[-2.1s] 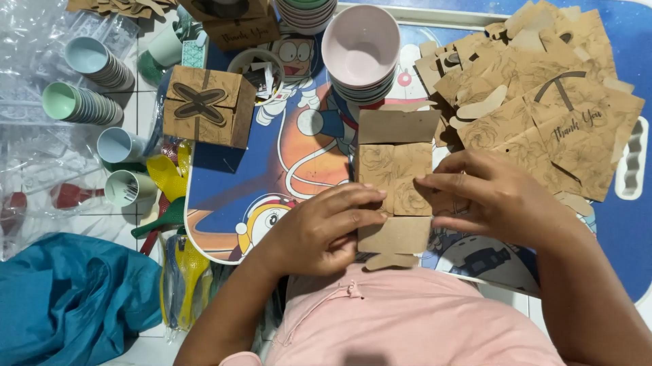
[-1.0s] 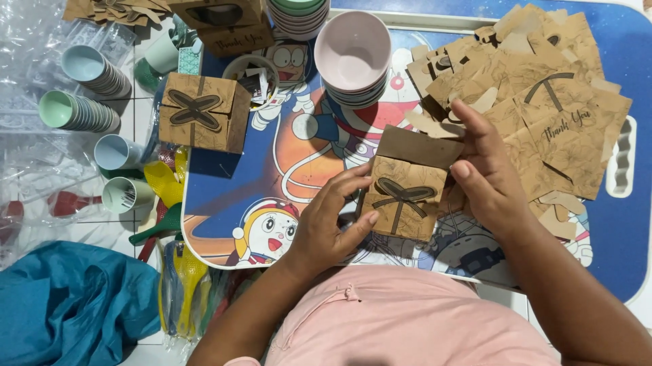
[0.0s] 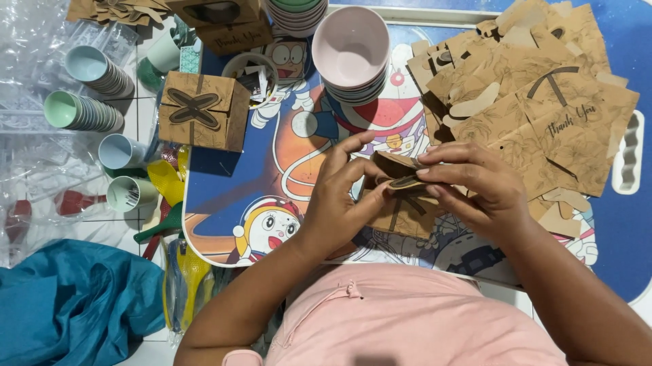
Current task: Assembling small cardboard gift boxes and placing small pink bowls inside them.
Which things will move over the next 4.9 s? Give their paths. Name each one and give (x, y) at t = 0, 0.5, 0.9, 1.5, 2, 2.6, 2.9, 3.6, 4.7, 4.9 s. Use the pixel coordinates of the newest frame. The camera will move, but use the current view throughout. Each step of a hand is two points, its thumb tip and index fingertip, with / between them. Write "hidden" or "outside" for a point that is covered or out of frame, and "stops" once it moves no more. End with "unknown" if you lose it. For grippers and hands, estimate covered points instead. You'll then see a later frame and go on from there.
brown cardboard gift box with bow: (403, 195) (395, 189) (390, 189) (393, 188) (391, 187) (391, 187) (391, 186) (394, 191) stops
left hand: (388, 187)/(380, 181) (367, 184)/(368, 181) (365, 185)/(366, 182) (373, 183)/(364, 187) (371, 182)/(364, 186) (378, 181)/(365, 185) (372, 176)/(356, 145) (374, 177)/(375, 163) (377, 184)/(383, 162) (377, 184)/(383, 162)
right hand: (425, 185)/(418, 174) (437, 192)/(430, 184) (429, 204)/(422, 192) (441, 198)/(433, 178) (434, 197)/(429, 186) (432, 201)/(423, 194) (432, 207)/(421, 195) (411, 205)/(437, 206) (418, 208)/(414, 186) (421, 209)/(422, 200)

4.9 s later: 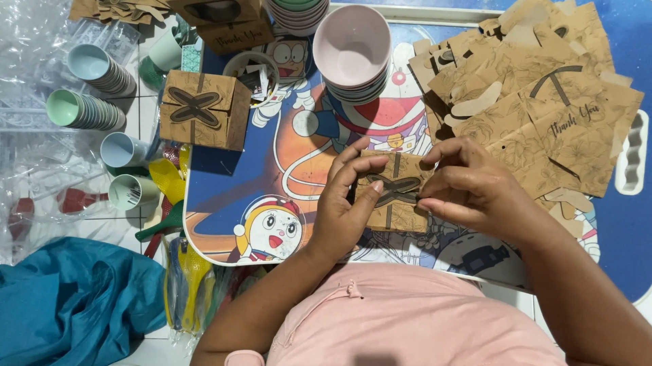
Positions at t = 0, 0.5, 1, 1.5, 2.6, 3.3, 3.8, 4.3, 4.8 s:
brown cardboard gift box with bow: (393, 192) (394, 193) (387, 179) (383, 187) (388, 185) (379, 190) (159, 90) (186, 98) (186, 126)
left hand: (378, 184)/(384, 162) (378, 247)/(363, 153) (377, 216)/(340, 132) (350, 172)/(345, 130) (353, 172)/(352, 135) (368, 192)/(348, 136) (136, 87)/(113, 40) (151, 86)/(168, 64) (154, 116)/(164, 82)
right hand: (422, 209)/(423, 200) (433, 220)/(424, 152) (401, 225)/(402, 152) (429, 228)/(413, 147) (423, 203)/(423, 139) (421, 213)/(419, 149) (420, 205)/(408, 155) (353, 229)/(324, 178) (244, 206)/(240, 139)

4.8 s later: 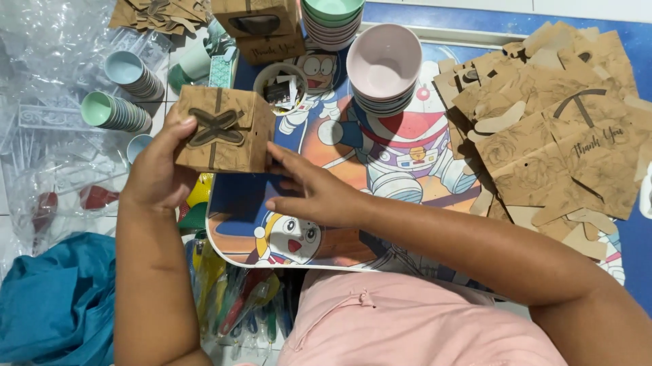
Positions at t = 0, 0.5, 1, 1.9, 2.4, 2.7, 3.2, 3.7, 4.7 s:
brown cardboard gift box with bow: (222, 128) (226, 115) stops
small pink bowl: (384, 60) (384, 60) (392, 57) (427, 203) (427, 202) (427, 202) (437, 189) (445, 129) (455, 112)
stack of pastel bowls with pink top: (384, 81) (384, 81) (384, 81) (384, 81) (362, 78) (334, 73) stops
brown Thank You cardboard box blank: (566, 153) (566, 153) (566, 153) (566, 153) (566, 153) (566, 153) (565, 158) (558, 162) (540, 182)
left hand: (195, 117)/(204, 87) (147, 109)/(124, 81) (380, 221)/(386, 204) (374, 210)/(379, 197) (375, 210)/(382, 199) (377, 212)/(384, 200) (412, 218)/(411, 176) (423, 171)/(421, 136) (365, 185)/(429, 205)
right hand: (271, 207)/(269, 143) (347, 162)/(337, 137) (397, 98)/(410, 86) (440, 227)/(430, 193) (378, 120)/(378, 78) (408, 108)/(421, 36) (576, 143)/(635, 96) (572, 141)/(613, 112) (643, 305)/outside

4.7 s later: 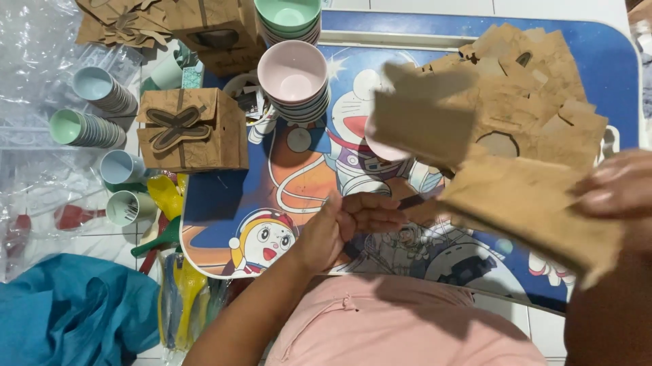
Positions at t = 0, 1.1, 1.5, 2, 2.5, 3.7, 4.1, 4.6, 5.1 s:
brown Thank You cardboard box blank: (499, 178) (406, 192) (412, 189) (412, 182) (413, 178) (411, 186) (414, 204) (404, 199) (418, 194)
left hand: (331, 190)/(398, 206) (337, 198)/(353, 174) (338, 186)/(343, 162) (344, 187)/(342, 148) (338, 183)/(338, 151) (335, 180)/(336, 149) (350, 191)/(353, 154) (400, 255)/(324, 147) (408, 269)/(342, 162)
right hand: (594, 290)/(600, 240) (477, 213)/(472, 196) (468, 219)/(457, 215) (484, 236)/(465, 214) (483, 204)/(506, 146) (486, 214)/(480, 197) (475, 224)/(457, 206) (448, 240)/(440, 224) (472, 226)/(454, 211)

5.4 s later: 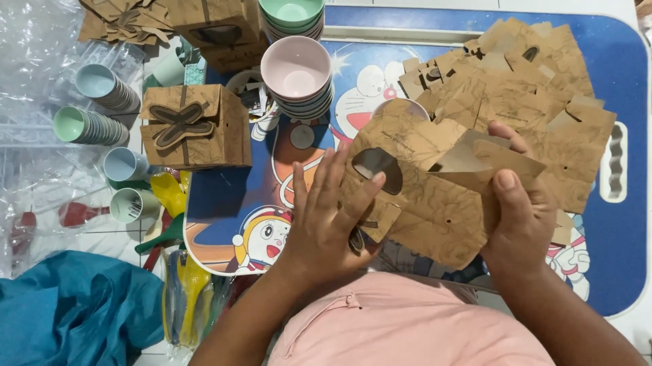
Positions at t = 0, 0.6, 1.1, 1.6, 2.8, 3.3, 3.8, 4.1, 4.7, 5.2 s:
brown Thank You cardboard box blank: (426, 188) (428, 195) (434, 203) (399, 210) (391, 196) (387, 190) (388, 194) (391, 201) (403, 213) (402, 210)
left hand: (387, 242)/(381, 180) (385, 242)/(374, 171) (381, 272)/(374, 172) (379, 272)/(350, 166) (381, 247)/(366, 199) (383, 245)/(360, 188) (385, 242)/(375, 186) (382, 241)/(377, 202) (385, 237)/(389, 212) (385, 240)/(382, 207)
right hand: (504, 171)/(490, 141) (491, 166)/(477, 131) (489, 204)/(491, 148) (420, 248)/(407, 242) (418, 248)/(428, 190) (429, 231)/(421, 219) (430, 241)/(416, 242) (468, 269)/(430, 232) (420, 247)/(415, 208) (435, 238)/(419, 211)

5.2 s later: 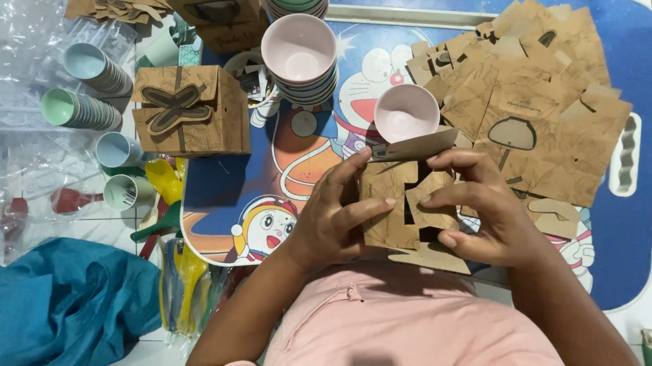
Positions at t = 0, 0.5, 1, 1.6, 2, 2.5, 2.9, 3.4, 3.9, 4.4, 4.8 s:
brown Thank You cardboard box blank: (410, 203) (410, 207) (410, 206) (410, 204) (414, 210) (415, 211) (416, 211) (416, 215) (416, 215) (411, 208) (403, 198)
left hand: (390, 234)/(389, 200) (390, 230)/(389, 216) (395, 246)/(398, 235) (393, 223)/(394, 211) (399, 232)/(398, 215) (398, 241)/(399, 213) (399, 235)/(398, 212) (403, 248)/(392, 200) (400, 246)/(392, 205) (399, 257)/(404, 201) (394, 242)/(386, 197)
right hand: (443, 233)/(427, 204) (432, 240)/(422, 201) (432, 243)/(439, 196) (436, 238)/(428, 197) (447, 204)/(448, 180) (428, 205)/(418, 193) (437, 191)/(429, 194) (457, 187)/(436, 198) (432, 194)/(423, 198) (448, 217)/(408, 184) (424, 259)/(420, 222)

